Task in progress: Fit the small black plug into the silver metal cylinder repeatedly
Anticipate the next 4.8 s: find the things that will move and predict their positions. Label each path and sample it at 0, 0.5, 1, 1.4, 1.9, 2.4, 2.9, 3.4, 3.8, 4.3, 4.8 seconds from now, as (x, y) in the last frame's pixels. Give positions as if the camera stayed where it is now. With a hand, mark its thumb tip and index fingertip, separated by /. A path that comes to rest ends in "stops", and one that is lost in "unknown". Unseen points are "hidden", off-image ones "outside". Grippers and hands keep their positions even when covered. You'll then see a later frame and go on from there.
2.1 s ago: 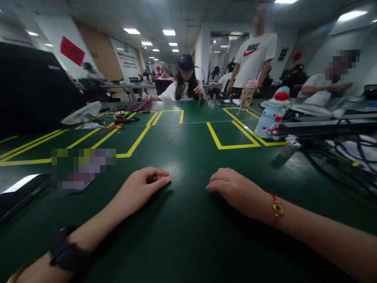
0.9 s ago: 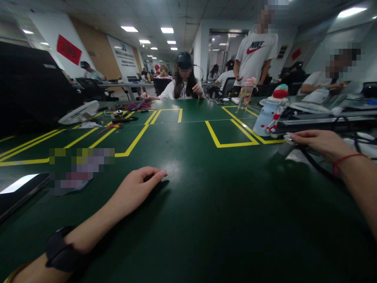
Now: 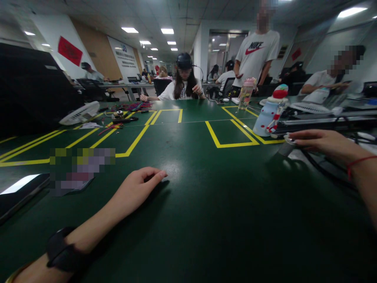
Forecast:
silver metal cylinder: (287, 148) (255, 144) (203, 180) (203, 180) (205, 180) (248, 163) (286, 147) stops
small black plug: (271, 148) (244, 159) (203, 175) (202, 174) (197, 187) (197, 188) hidden hidden hidden hidden hidden
left hand: (166, 173)/(167, 177) (169, 172)/(168, 178) (185, 173)/(187, 169) (203, 172)/(205, 174) (197, 185)/(197, 188) (170, 173)/(171, 171) (173, 175)/(173, 174) (175, 176)/(174, 176) (170, 174)/(171, 174) stops
right hand: (293, 144)/(290, 136) (260, 147)/(264, 137) (206, 190)/(205, 169) (205, 193)/(204, 169) (207, 192)/(204, 175) unknown

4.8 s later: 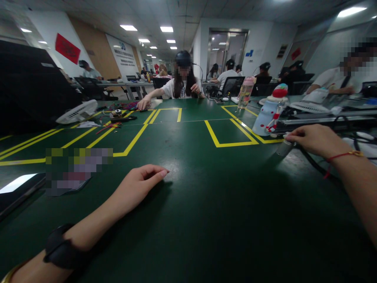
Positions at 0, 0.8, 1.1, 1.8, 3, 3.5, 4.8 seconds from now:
silver metal cylinder: (285, 148) (284, 148) (226, 158) (202, 178) (288, 149) (291, 148) (291, 148)
small black plug: hidden hidden hidden (202, 171) (197, 185) hidden hidden
left hand: (167, 172)/(168, 173) (168, 172)/(169, 174) (170, 174)/(171, 174) (203, 171)/(205, 172) (164, 169)/(164, 170) (166, 170)/(166, 173) (166, 170)/(166, 173)
right hand: (286, 138)/(291, 139) (287, 146)/(290, 140) (233, 159)/(227, 149) (203, 191)/(202, 167) (272, 140)/(284, 133) (211, 179)/(209, 179) (296, 139)/(303, 138)

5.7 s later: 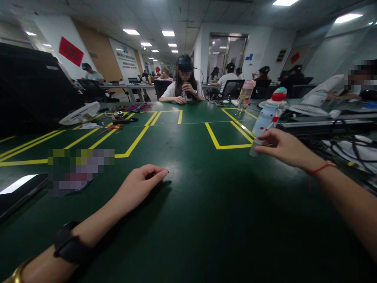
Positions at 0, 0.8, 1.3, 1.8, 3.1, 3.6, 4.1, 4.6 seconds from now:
silver metal cylinder: (256, 147) (202, 179) (210, 173) hidden (283, 149) (283, 149) (279, 149) (202, 183)
small black plug: hidden (202, 173) (198, 186) (197, 187) hidden hidden hidden (202, 177)
left hand: (167, 172)/(167, 175) (200, 170)/(202, 170) (199, 187)/(197, 181) (166, 171)/(165, 171) (170, 175)/(169, 175) (170, 175)/(168, 175) (171, 175)/(169, 176) (172, 176)/(172, 175)
right hand: (257, 149)/(260, 141) (204, 191)/(202, 170) (213, 178)/(212, 162) unknown

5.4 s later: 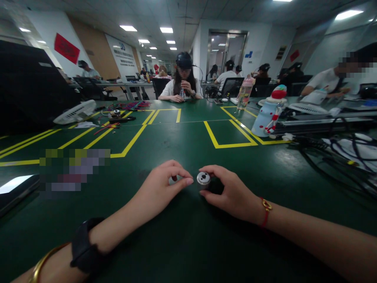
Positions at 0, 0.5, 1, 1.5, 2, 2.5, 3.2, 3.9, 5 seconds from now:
silver metal cylinder: (203, 182) (224, 162) (286, 150) (289, 150) (289, 150) (289, 150) (286, 150) (195, 182) (198, 181)
small black plug: (197, 184) (194, 188) (194, 188) hidden hidden hidden hidden (196, 176) (190, 191)
left hand: (192, 179)/(193, 181) (179, 172)/(181, 173) (159, 167)/(160, 171) (159, 168)/(159, 172) (159, 168)/(159, 172) (159, 169)/(159, 172) (159, 169)/(160, 173) (184, 167)/(187, 167) (189, 186)/(192, 181)
right hand: (207, 194)/(201, 173) (227, 169)/(224, 153) (272, 147)/(286, 137) (214, 170)/(211, 171) (293, 142)/(294, 142) (296, 141)/(302, 141) (290, 145)/(291, 140) (197, 193)/(193, 171) (202, 193)/(195, 171)

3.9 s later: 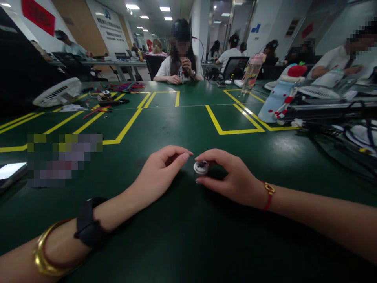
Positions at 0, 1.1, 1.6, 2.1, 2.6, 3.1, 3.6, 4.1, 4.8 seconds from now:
silver metal cylinder: (201, 171) (204, 171) (289, 137) (293, 134) stops
small black plug: (201, 164) (194, 180) (194, 180) hidden hidden hidden hidden hidden hidden
left hand: (188, 155)/(191, 155) (193, 175)/(196, 169) (171, 145)/(174, 148) (172, 147)/(175, 149) stops
right hand: (204, 183)/(199, 160) (208, 183)/(201, 159) (284, 137)/(292, 131) (200, 180)/(193, 179) (297, 123)/(290, 120) (299, 127)/(296, 122) (302, 126)/(302, 121) (299, 126)/(300, 121) (298, 126)/(299, 120)

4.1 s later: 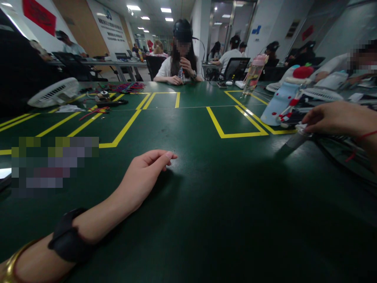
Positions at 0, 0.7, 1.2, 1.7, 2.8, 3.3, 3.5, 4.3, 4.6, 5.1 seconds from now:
silver metal cylinder: (298, 138) (298, 138) (293, 139) (201, 181) (211, 177) (282, 139) (292, 140) (295, 137) stops
small black plug: hidden hidden hidden (201, 174) (200, 185) (198, 187) (198, 187) hidden hidden hidden
left hand: (172, 154)/(176, 157) (172, 154)/(176, 157) (173, 154)/(177, 157) (175, 155)/(178, 157) (200, 186)/(201, 184) (179, 153)/(182, 156) (177, 152)/(181, 156) (172, 151)/(178, 157) stops
right hand: (305, 130)/(305, 124) (304, 129)/(305, 123) (293, 137)/(296, 129) (206, 191)/(188, 169) (210, 192)/(205, 176) (279, 141)/(287, 134) (284, 138)/(293, 133) (281, 117)/(283, 115) (301, 131)/(303, 124) (302, 127)/(305, 121)

